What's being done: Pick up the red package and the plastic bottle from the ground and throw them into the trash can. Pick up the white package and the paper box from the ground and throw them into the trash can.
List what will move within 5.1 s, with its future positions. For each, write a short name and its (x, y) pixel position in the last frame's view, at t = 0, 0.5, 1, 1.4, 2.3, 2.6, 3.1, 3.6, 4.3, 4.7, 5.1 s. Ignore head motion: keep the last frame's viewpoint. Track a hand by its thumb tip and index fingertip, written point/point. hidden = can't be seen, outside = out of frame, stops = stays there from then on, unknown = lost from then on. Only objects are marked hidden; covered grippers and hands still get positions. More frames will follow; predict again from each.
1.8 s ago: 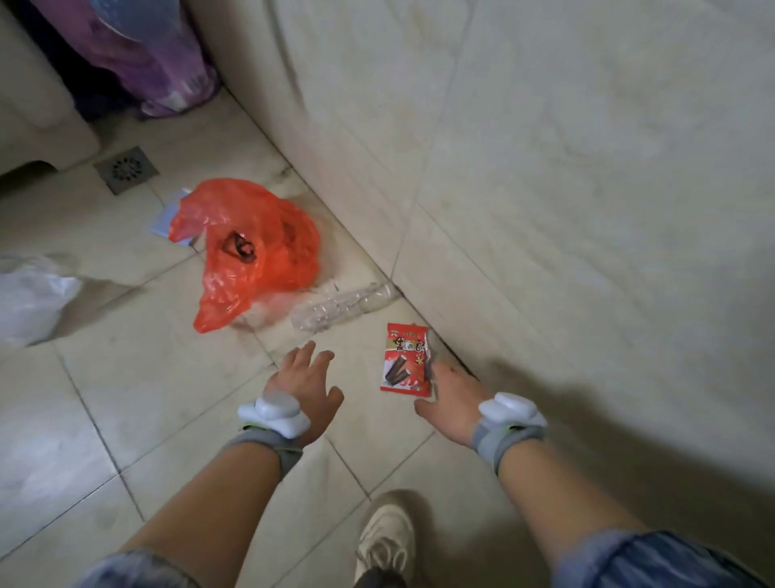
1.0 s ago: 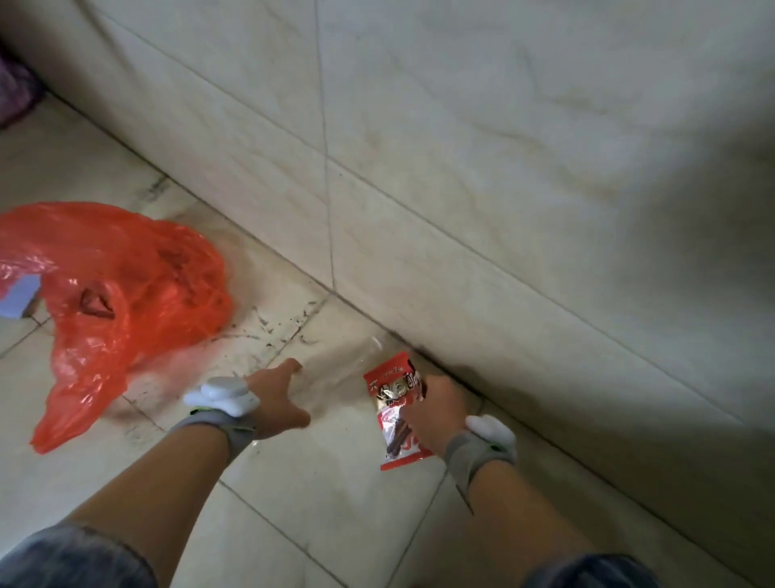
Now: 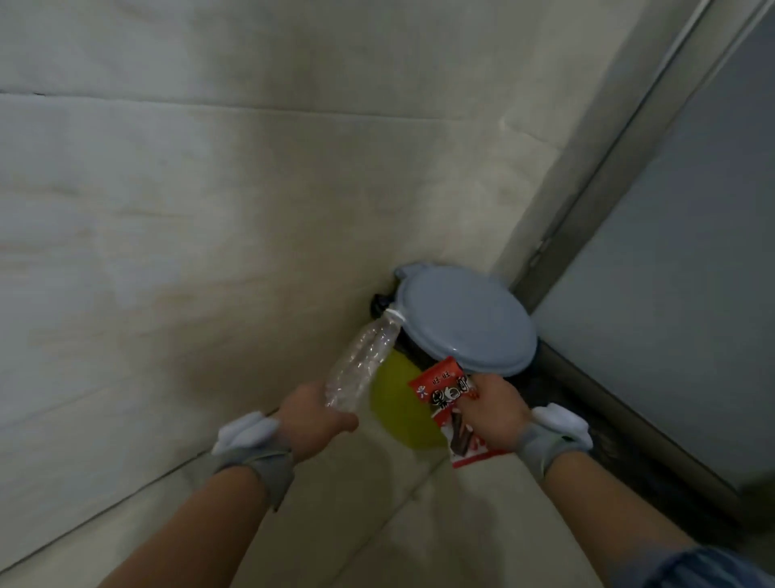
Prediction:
red snack package: (455, 410) (491, 400) (491, 394) (486, 324) (488, 335) hidden hidden hidden hidden hidden hidden
clear plastic bottle with white neck ring: (361, 364) (461, 310) (443, 303) (456, 295) (462, 322) hidden hidden hidden hidden hidden hidden
gray round trash can lid: (466, 318) (466, 318) (466, 318) (446, 259) (442, 287) (445, 297) (446, 318) stops
left hand: (360, 420)/(348, 411) (469, 368)/(460, 364) (465, 342)/(457, 340) (430, 361)/(430, 328) (462, 335)/(442, 330) (447, 356)/(435, 356) (500, 417)/(486, 365) (760, 495)/(749, 451) outside outside outside
right hand: (462, 398)/(467, 412) (490, 387)/(497, 400) (494, 380)/(492, 393) (512, 314)/(505, 305) (513, 335)/(506, 318) (511, 349)/(497, 318) (550, 448)/(560, 402) outside outside outside outside

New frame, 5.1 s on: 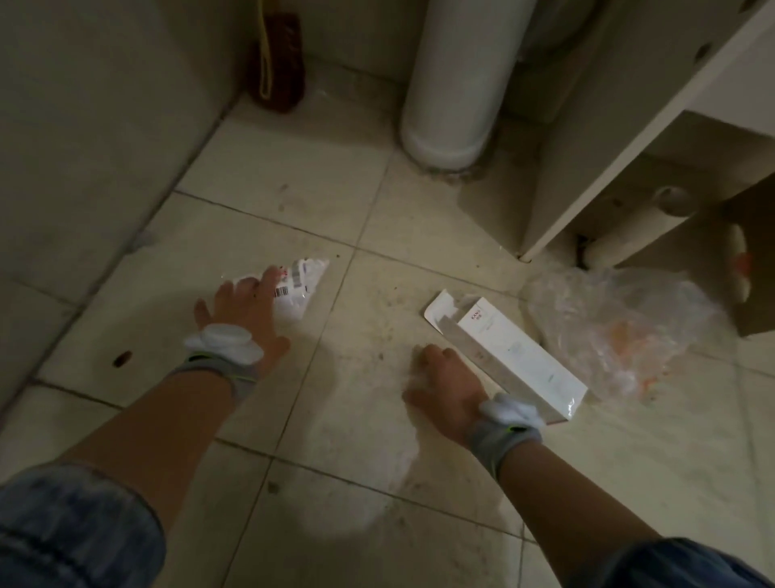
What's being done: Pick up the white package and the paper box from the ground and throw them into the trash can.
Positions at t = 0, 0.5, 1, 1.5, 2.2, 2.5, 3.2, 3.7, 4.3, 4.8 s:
white package with barcode: (286, 286) (349, 337) (378, 353) (395, 347) outside hidden hidden hidden hidden hidden
long white paper box: (511, 358) (513, 327) (542, 375) (594, 418) hidden hidden hidden hidden hidden hidden
left hand: (287, 338)/(273, 268) (343, 354)/(332, 342) (386, 350)/(369, 344) (410, 336)/(396, 326) outside unknown
right hand: (406, 393)/(417, 370) (472, 354)/(474, 352) (468, 384)/(461, 383) (489, 342)/(532, 290) outside unknown

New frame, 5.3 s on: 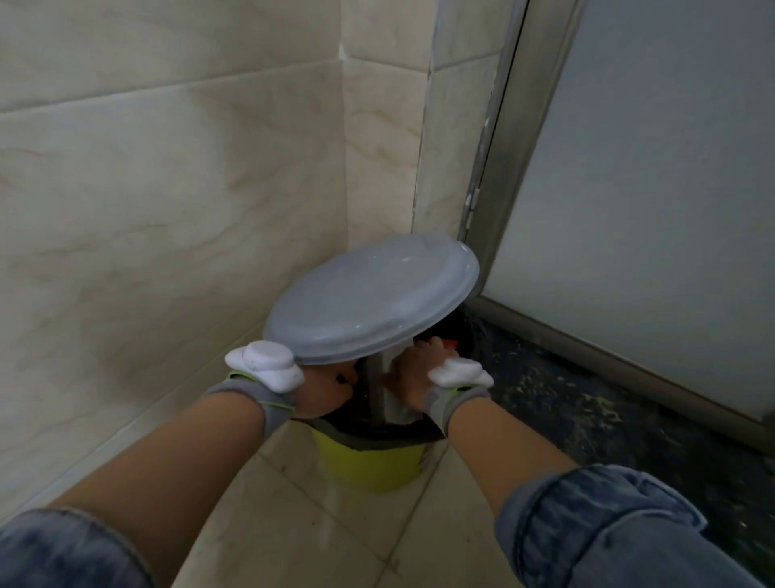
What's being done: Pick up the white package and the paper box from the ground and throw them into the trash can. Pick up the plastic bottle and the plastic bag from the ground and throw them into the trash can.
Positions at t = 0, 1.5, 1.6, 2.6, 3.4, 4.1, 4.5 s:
left hand: (356, 381)/(364, 367) outside outside outside unknown
right hand: (379, 371)/(399, 361) outside outside unknown

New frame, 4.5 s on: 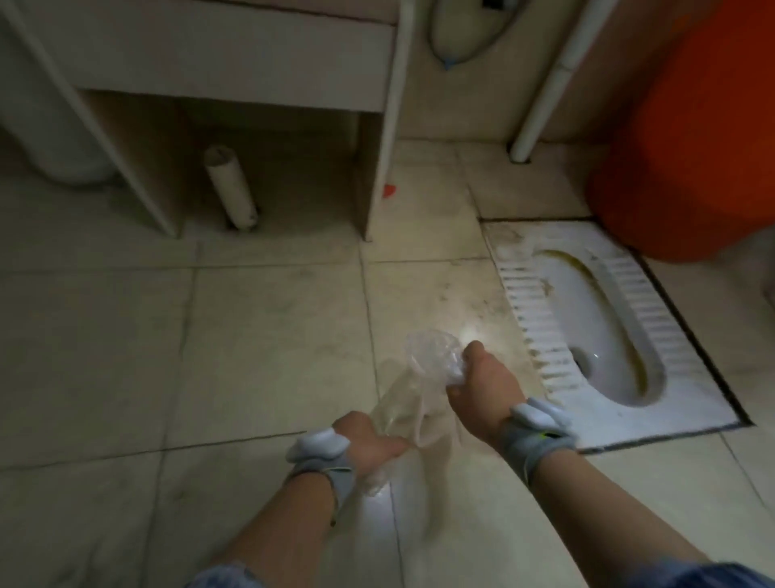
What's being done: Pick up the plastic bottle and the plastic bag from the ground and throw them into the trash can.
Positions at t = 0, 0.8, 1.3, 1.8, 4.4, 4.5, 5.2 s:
clear plastic bottle with blue cap: (394, 424) outside hidden hidden hidden hidden hidden
left hand: (411, 438)/(374, 452) outside unknown
right hand: (454, 375)/(462, 365) outside unknown

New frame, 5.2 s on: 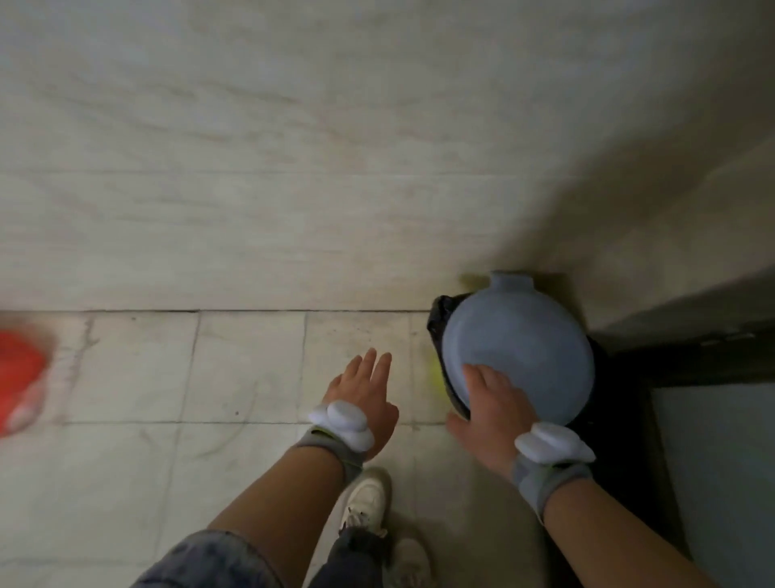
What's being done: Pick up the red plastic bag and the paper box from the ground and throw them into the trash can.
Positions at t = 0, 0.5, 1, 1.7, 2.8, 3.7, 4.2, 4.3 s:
red plastic bag: (17, 376) (17, 376) (17, 376) (17, 376) (32, 372) (4, 378) outside outside
left hand: (392, 392)/(387, 340) (122, 464)/(96, 394) outside outside outside outside outside outside
right hand: (443, 406)/(457, 361) (218, 429)/(227, 352) outside outside outside outside outside outside

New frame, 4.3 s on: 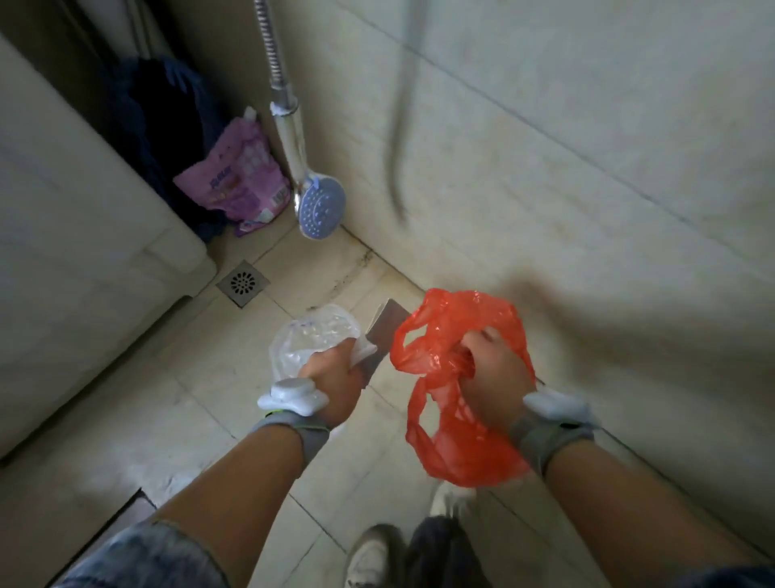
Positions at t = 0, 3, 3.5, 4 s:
red plastic bag: (465, 383) hidden outside outside
translucent white plastic bag: (315, 341) hidden outside outside
flat lavender paper box: (381, 333) hidden outside outside
left hand: (363, 346)/(360, 367) outside outside outside

